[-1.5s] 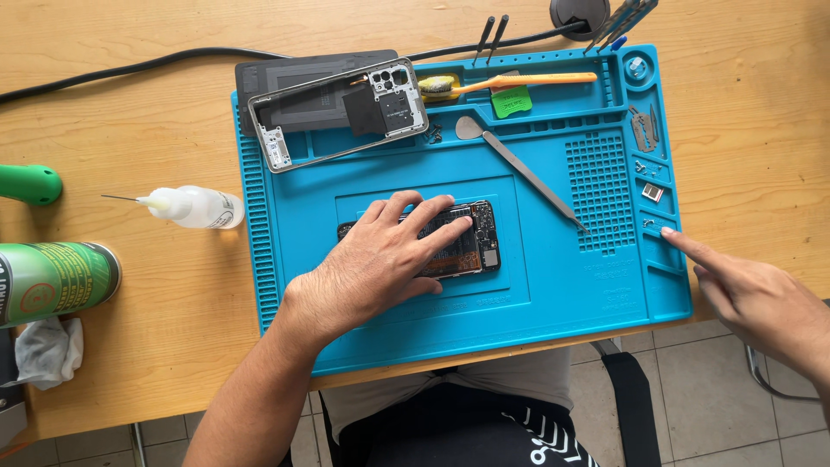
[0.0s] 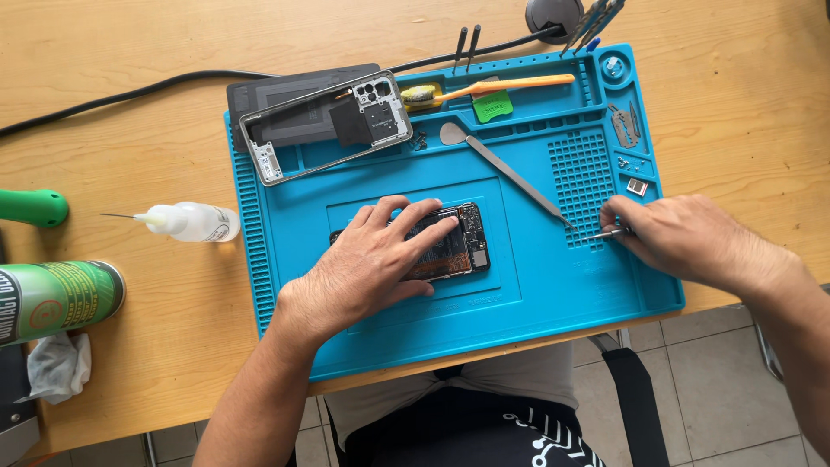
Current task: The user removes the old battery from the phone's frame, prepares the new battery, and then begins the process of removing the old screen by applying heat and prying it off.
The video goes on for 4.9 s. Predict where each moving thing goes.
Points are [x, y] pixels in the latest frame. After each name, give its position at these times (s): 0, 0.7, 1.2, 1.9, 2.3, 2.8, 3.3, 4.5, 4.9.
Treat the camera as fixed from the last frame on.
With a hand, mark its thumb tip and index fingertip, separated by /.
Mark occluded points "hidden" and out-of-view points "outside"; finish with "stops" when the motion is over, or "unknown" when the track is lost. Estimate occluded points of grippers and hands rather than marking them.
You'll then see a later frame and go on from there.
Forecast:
opened smartphone with exposed battery: [415, 248] [415, 248] [413, 249] [462, 225] [447, 266] [449, 270] [454, 264] [456, 255] [454, 252]
precision screwdriver: [612, 232] [705, 212] [551, 205] [499, 212] stops
left hand: [429, 299]/[456, 227] [438, 294]/[460, 217] [443, 294]/[464, 212] [494, 271]/[450, 186] [433, 225]/[423, 212] [441, 223]/[426, 211] [436, 212]/[420, 204] [438, 230]/[420, 199] [396, 204]/[397, 196]
right hand: [619, 242]/[621, 231] [669, 220]/[665, 200] [536, 224]/[527, 194] [498, 231]/[434, 193] [446, 272]/[435, 273] [447, 273]/[421, 290] [444, 261]/[422, 275] [451, 261]/[430, 255] [445, 250]/[412, 243]

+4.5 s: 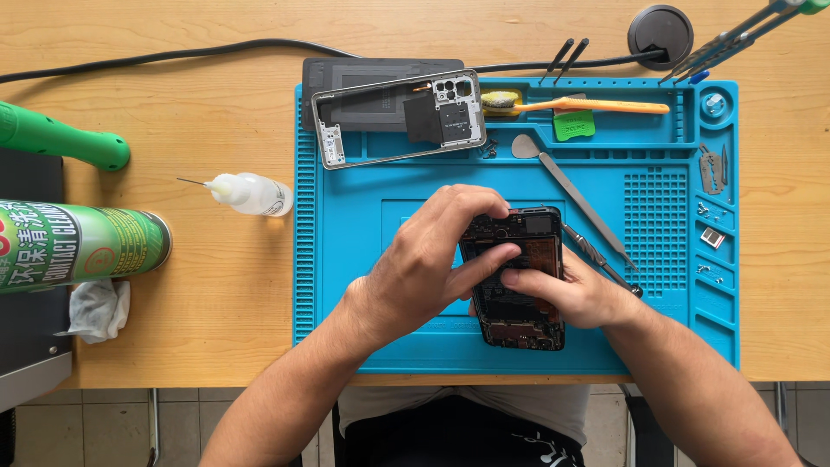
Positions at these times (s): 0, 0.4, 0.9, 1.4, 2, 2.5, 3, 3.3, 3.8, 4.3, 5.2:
opened smartphone with exposed battery: [515, 279] [519, 278] [518, 281] [516, 264] [478, 242] [489, 251] [438, 272] [434, 267] stops
long metal tweezers: [586, 209] [586, 209] [586, 209] [586, 209] [586, 209] [590, 207] [732, 206] [668, 232] [637, 258] [615, 251] [602, 213]
left hand: [513, 256]/[502, 220] [480, 223]/[481, 214] [496, 237]/[488, 223] [492, 232]/[478, 182] [478, 220]/[481, 176] [494, 241]/[504, 191] [469, 283]/[496, 253] [476, 335]/[492, 251] [503, 255]/[496, 254] [499, 258]/[494, 254] [477, 336]/[502, 255]
right hand: [508, 283]/[484, 271] [512, 276]/[473, 259] [508, 275]/[474, 266] [515, 260]/[484, 237] [611, 242]/[627, 225] [615, 239]/[632, 245] [655, 225]/[677, 198] [597, 261]/[607, 244] [562, 274]/[570, 270] [553, 271]/[552, 266] [550, 254]/[552, 241]

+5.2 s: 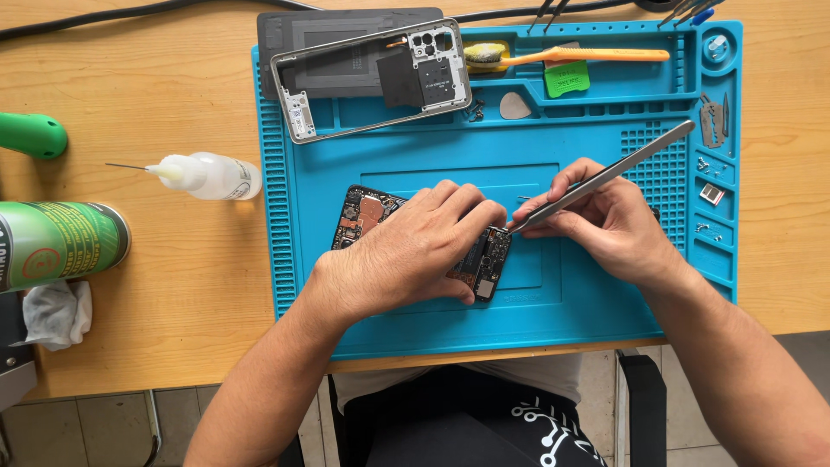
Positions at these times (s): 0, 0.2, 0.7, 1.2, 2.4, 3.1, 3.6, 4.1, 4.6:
opened smartphone with exposed battery: [420, 244] [421, 245] [422, 243] [434, 246] outside outside outside outside outside
long metal tweezers: [602, 176] [601, 177] [674, 208] [682, 294] outside outside outside outside outside
left hand: [470, 314]/[494, 228] [469, 315]/[493, 229] [456, 309]/[481, 235] [492, 310]/[498, 219] [539, 450]/[522, 360] outside/[578, 434] outside/[588, 466] outside outside
right hand: [544, 224]/[546, 210] [545, 224]/[548, 209] [591, 228]/[605, 213] [612, 287]/[634, 279] [632, 434]/[673, 429] outside outside outside outside

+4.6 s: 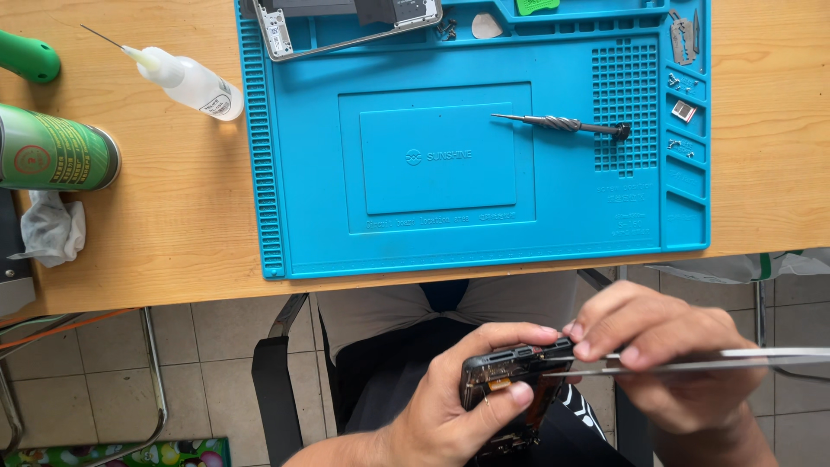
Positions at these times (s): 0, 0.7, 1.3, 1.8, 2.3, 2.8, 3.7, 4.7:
opened smartphone with exposed battery: [516, 405] [505, 368] [500, 361] [503, 377] [504, 377] [503, 378] [495, 361] [506, 368]
long metal tweezers: [694, 362] [674, 312] [664, 293] [673, 298] [684, 344] [683, 376] [671, 293] [689, 375]
left hand: [529, 395]/[552, 341] [523, 352]/[538, 312] [519, 347]/[535, 310] [518, 343]/[535, 305] [510, 336]/[520, 298] [510, 339]/[520, 301] [508, 331]/[511, 300] [522, 380]/[530, 348]
right hand: [619, 379]/[622, 370] [604, 339]/[602, 324] [588, 327]/[585, 319] [616, 317]/[627, 305] [621, 344]/[653, 327] [594, 359]/[643, 353] [598, 309]/[610, 304] [659, 398]/[660, 373]

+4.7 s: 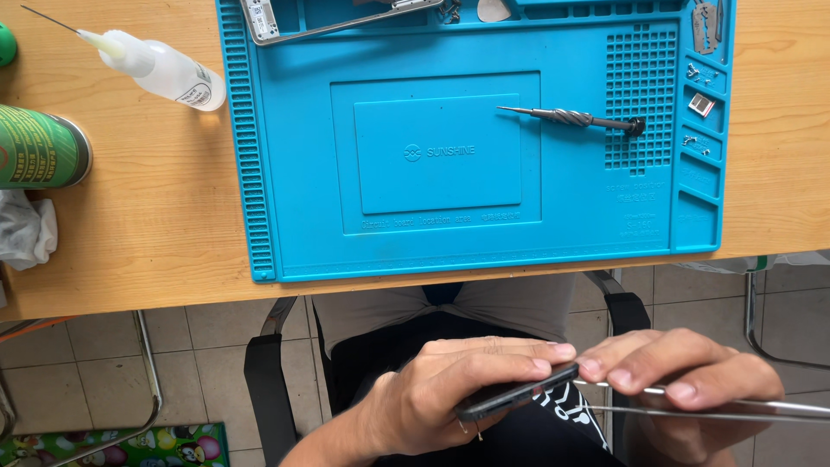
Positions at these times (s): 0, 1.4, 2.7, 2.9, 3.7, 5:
opened smartphone with exposed battery: [516, 394] [507, 402] [514, 405] [517, 405] [513, 397] [525, 254]
long metal tweezers: [713, 406] [694, 370] [661, 334] [660, 307] [696, 315] [695, 199]
left hand: [532, 406]/[542, 375] [519, 365]/[510, 274] [532, 372]/[526, 279] [535, 374]/[530, 281] [522, 356]/[519, 276] [454, 263]/[412, 234]
right hand: [680, 429]/[681, 402] [631, 372]/[656, 352] [575, 350]/[573, 339] [575, 337]/[570, 330] [639, 316]/[672, 303] [681, 202]/[678, 180]

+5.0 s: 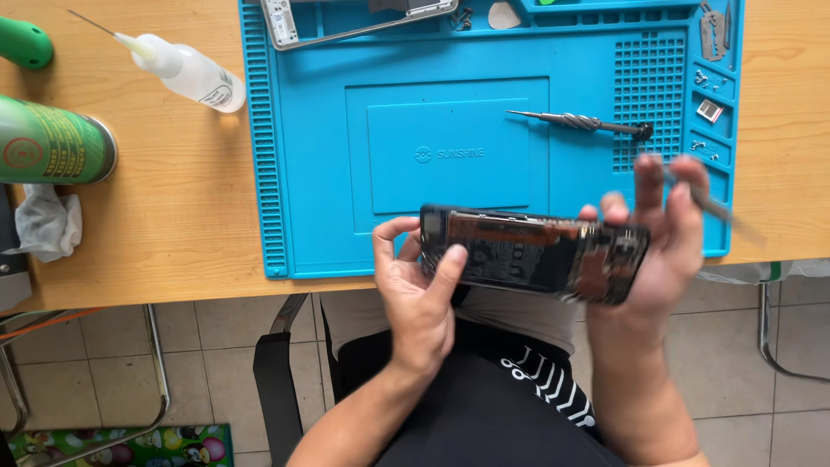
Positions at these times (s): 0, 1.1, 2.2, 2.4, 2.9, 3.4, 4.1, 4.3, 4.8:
opened smartphone with exposed battery: [532, 253] [395, 236] [393, 258] [405, 259] [424, 222] [355, 174] [351, 170] [354, 170] [348, 179]
long metal tweezers: [700, 200] [570, 378] [561, 383] [575, 379] [625, 304] [691, 202] [549, 145] [544, 139] [544, 139]
left hand: [462, 260]/[421, 232] [434, 300]/[387, 236] [452, 318]/[382, 266] [462, 315]/[395, 265] [461, 281]/[419, 222] [390, 229]/[340, 169] [374, 218]/[344, 162] [377, 215]/[347, 161] [369, 222]/[335, 167]
right hand: [687, 202]/[683, 181] [544, 385]/[549, 373] [525, 385]/[522, 366] [515, 365]/[514, 345] [549, 321]/[545, 308] [610, 240]/[623, 191] [583, 184]/[577, 166] [598, 180]/[601, 155] [602, 192]/[601, 160]

